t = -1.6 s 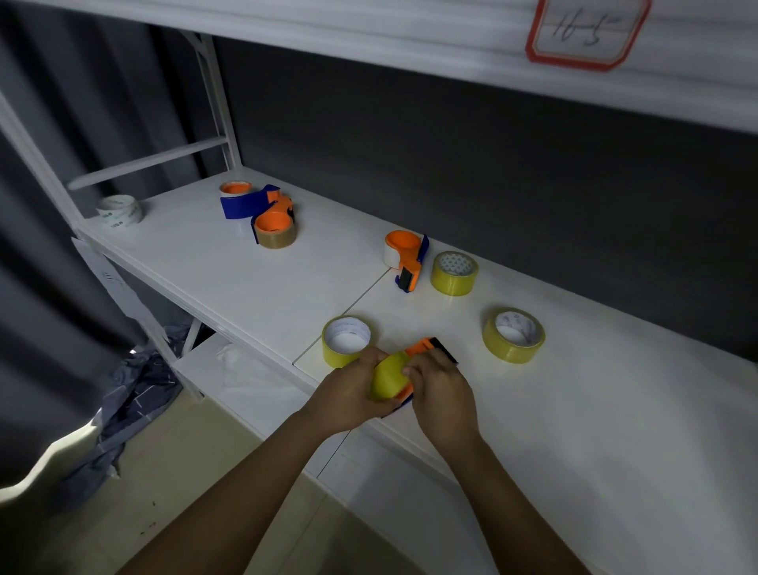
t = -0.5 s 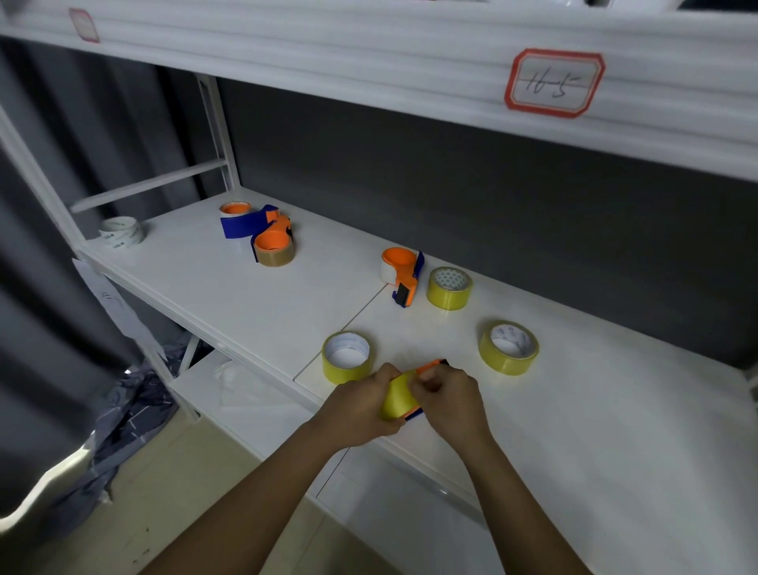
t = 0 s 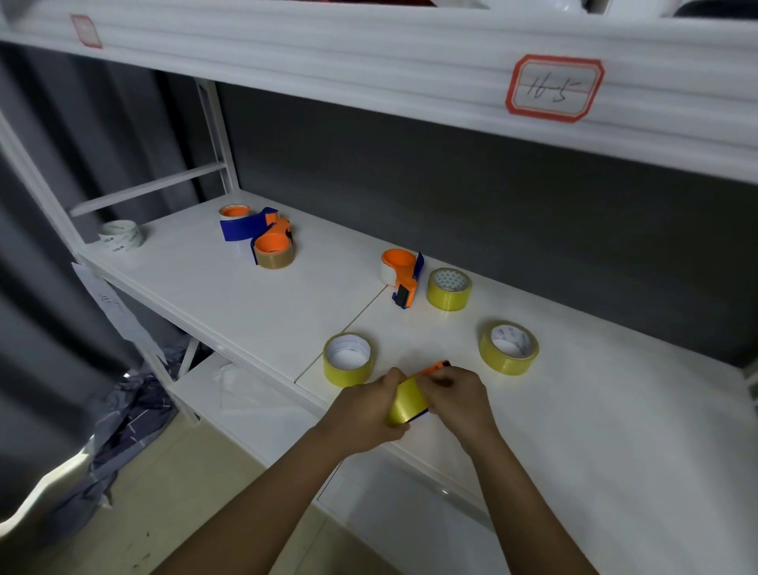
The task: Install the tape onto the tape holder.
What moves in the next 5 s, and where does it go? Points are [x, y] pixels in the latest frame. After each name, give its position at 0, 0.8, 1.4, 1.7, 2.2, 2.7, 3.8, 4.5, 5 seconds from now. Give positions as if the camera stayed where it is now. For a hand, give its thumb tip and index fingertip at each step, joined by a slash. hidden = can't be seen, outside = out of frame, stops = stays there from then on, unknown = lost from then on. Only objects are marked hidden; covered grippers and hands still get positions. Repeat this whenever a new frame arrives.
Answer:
orange and blue tape dispenser with yellow tape: [411, 397] [419, 398] [421, 393] [420, 394] [416, 394] [416, 391] [417, 405] [415, 407] [406, 412]
left hand: [407, 420]/[401, 384] [414, 423]/[411, 381] [418, 425]/[421, 380] [417, 428]/[417, 385] [412, 425]/[413, 374] [408, 419]/[406, 375] [391, 403]/[395, 372] [405, 420]/[392, 386] [406, 376]/[390, 392]
right hand: [423, 379]/[418, 385] [427, 390]/[422, 393] [432, 393]/[432, 406] [425, 397]/[434, 411] [426, 396]/[420, 395] [437, 385]/[431, 397] [442, 379]/[433, 384] [452, 385]/[448, 397] [449, 379]/[447, 394]

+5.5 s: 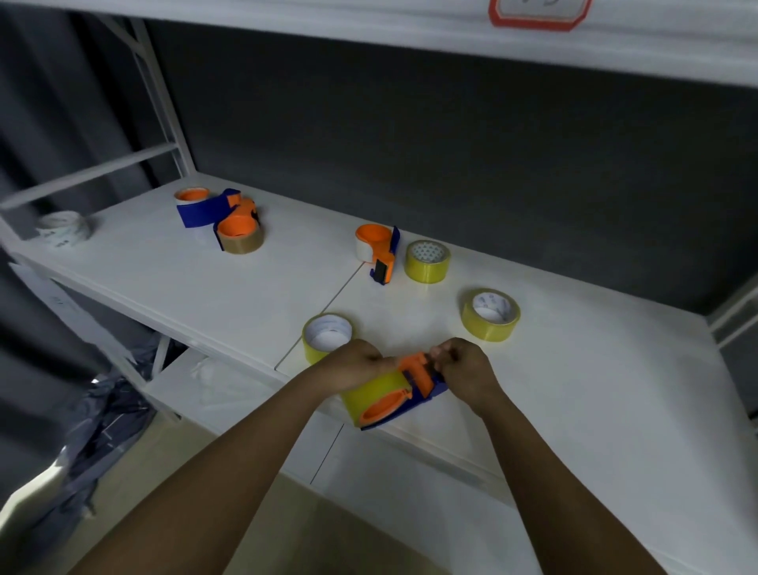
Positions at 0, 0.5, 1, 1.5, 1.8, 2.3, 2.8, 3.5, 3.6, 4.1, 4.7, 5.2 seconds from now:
orange and blue tape dispenser with yellow tape: [391, 390] [383, 370] [363, 343] [343, 302] [340, 297] [340, 286] [335, 285] [314, 295] [312, 296] [285, 282] [238, 234] [241, 237]
left hand: [401, 358]/[365, 364] [384, 338]/[354, 361] [351, 313]/[344, 335] [319, 272]/[305, 311] [321, 270]/[307, 303] [312, 256]/[299, 296] [307, 253]/[303, 287] [289, 265]/[285, 293] [295, 271]/[277, 296] [259, 262]/[251, 285] [197, 209]/[196, 212] [205, 215]/[207, 231]
right hand: [438, 351]/[433, 359] [439, 329]/[437, 340] [430, 297]/[426, 310] [413, 284]/[408, 302] [413, 269]/[408, 280] [409, 248]/[401, 258] [412, 238]/[400, 248] [391, 249]/[381, 259] [389, 245]/[375, 257] [361, 237]/[356, 249] [307, 235]/[303, 231] [284, 166]/[301, 183]

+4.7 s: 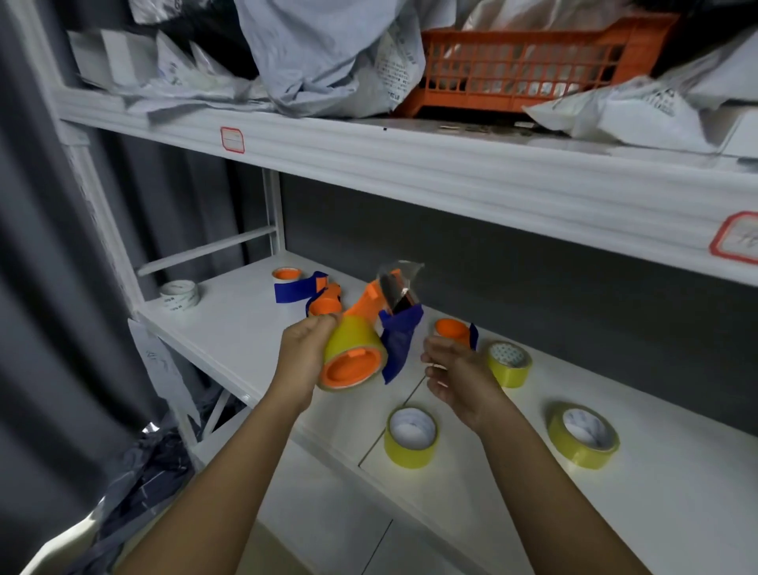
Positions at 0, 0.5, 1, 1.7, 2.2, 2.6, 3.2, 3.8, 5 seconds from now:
orange and blue tape dispenser with yellow tape: [367, 338] [369, 340] [367, 342] [372, 338] [378, 314] [380, 313] [371, 322] [366, 330] [353, 343]
left hand: [337, 313]/[336, 317] [341, 318]/[341, 333] [341, 320]/[339, 336] [344, 315]/[340, 334] [360, 305]/[352, 315] [358, 304]/[351, 320] [339, 310]/[340, 327] [341, 305]/[335, 320] [326, 317]/[321, 340]
right hand: [425, 343]/[420, 339] [430, 292]/[434, 303] [437, 310]/[437, 301] [448, 313]/[460, 295] [464, 305]/[474, 284] [456, 304]/[467, 280] [456, 303]/[475, 268] [442, 309]/[451, 282] [420, 317]/[413, 319]

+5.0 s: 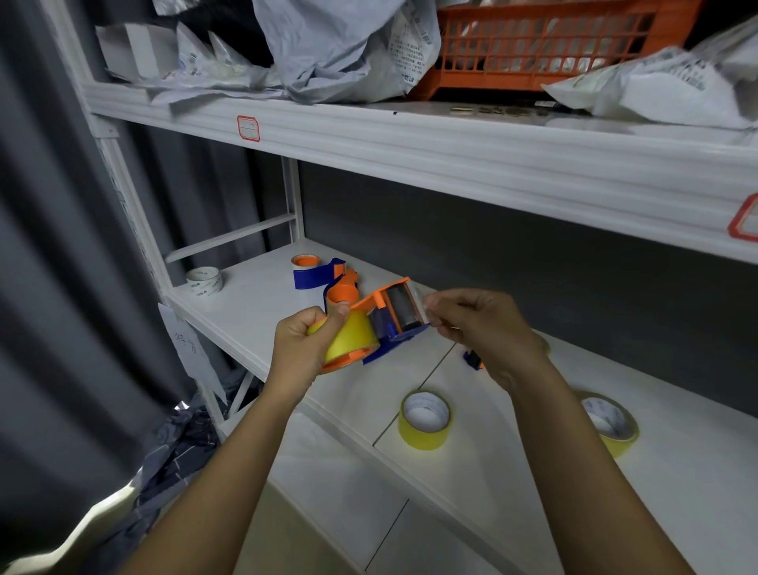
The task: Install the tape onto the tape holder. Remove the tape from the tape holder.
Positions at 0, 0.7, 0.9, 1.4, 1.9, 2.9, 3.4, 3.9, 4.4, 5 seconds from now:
orange and blue tape dispenser with yellow tape: [365, 327] [348, 330] [324, 323] [249, 321] [245, 290] [261, 260] [253, 253] stops
orange and blue tape dispenser: [316, 273] [316, 273] [316, 273] [316, 273] [316, 273] [316, 273] [314, 270] [276, 242] [267, 273] [236, 286]
whitish tape roll: [306, 263] [306, 263] [306, 263] [306, 263] [306, 263] [306, 263] [296, 271] [252, 237] [243, 250] [215, 260]
left hand: [339, 302]/[334, 324] [318, 301]/[321, 321] [289, 291]/[295, 300] [181, 284]/[201, 309] [183, 265]/[193, 279] [204, 243]/[215, 243] [220, 251]/[220, 253] [245, 236]/[252, 238] [243, 243]/[253, 232] [218, 249]/[224, 236]
right hand: [431, 302]/[423, 304] [390, 294]/[384, 279] [353, 281]/[341, 267] [253, 287]/[246, 290] [212, 277]/[226, 278] [238, 243]/[264, 245] [287, 273]/[295, 267] [241, 258]/[242, 252] [248, 254]/[249, 236] [224, 266]/[216, 247]

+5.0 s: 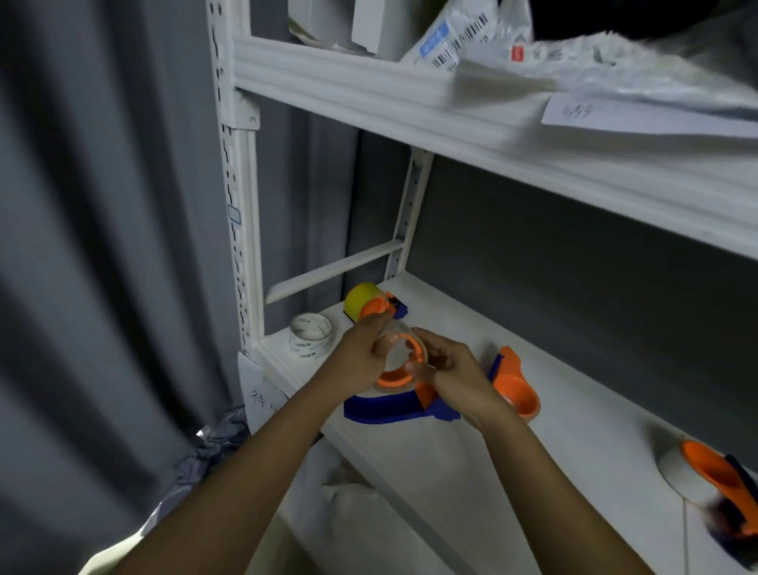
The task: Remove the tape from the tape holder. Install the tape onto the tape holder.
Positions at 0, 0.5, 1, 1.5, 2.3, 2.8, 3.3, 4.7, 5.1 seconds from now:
orange and blue tape dispenser: [405, 389] [378, 373] [344, 367] [350, 343] [299, 270] [267, 285] [417, 338] outside outside
whitish tape roll: [397, 356] [382, 349] [362, 343] [362, 319] [376, 329] [340, 357] stops
left hand: [392, 332]/[392, 306] [389, 307]/[378, 315] [357, 300]/[360, 319] [348, 277]/[359, 291] [285, 217]/[295, 229] [256, 255]/[268, 281] [415, 324]/[404, 344] outside outside
right hand: [405, 365]/[397, 332] [410, 349]/[389, 324] [343, 332]/[368, 309] [335, 312]/[374, 283] [345, 324]/[390, 285] [302, 366]/[353, 323] [439, 416]/[450, 391] outside outside

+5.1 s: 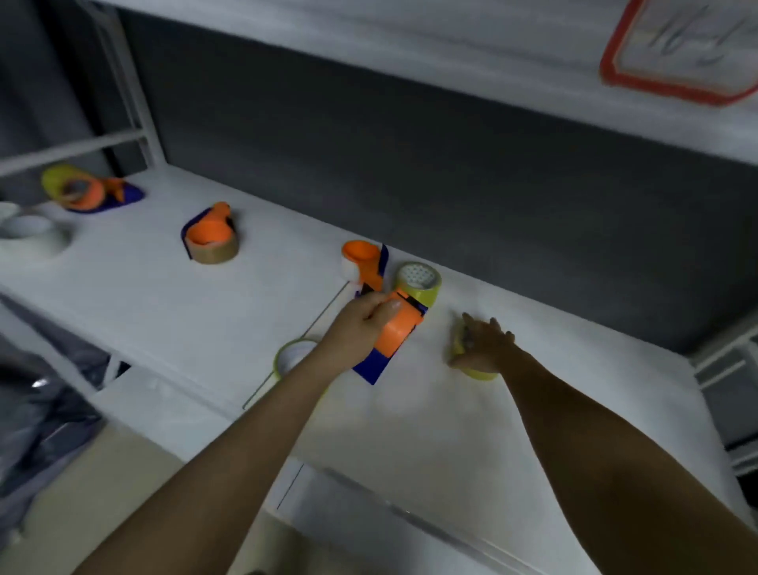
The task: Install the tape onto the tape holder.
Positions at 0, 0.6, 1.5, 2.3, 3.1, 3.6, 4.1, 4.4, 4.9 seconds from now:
orange and blue tape dispenser: [392, 331] [362, 321] [133, 334] [148, 379] [201, 382] [166, 379] [128, 365] [114, 367] [115, 375]
yellow tape roll: [476, 353] [433, 340] outside outside outside outside outside outside outside
left hand: [398, 298]/[400, 317] [342, 273]/[359, 280] [153, 288]/[189, 267] [41, 228]/[150, 258] [185, 303]/[215, 308] [151, 293]/[180, 304] [115, 277]/[143, 278] [107, 262]/[134, 270] [113, 285]/[144, 270]
right hand: [448, 361]/[466, 314] [416, 319]/[448, 285] [166, 348]/[210, 256] [137, 334]/[176, 299] [157, 400]/[214, 290] [135, 351]/[191, 281] [90, 320]/[167, 253] [76, 307]/[136, 252] [93, 291]/[159, 258]

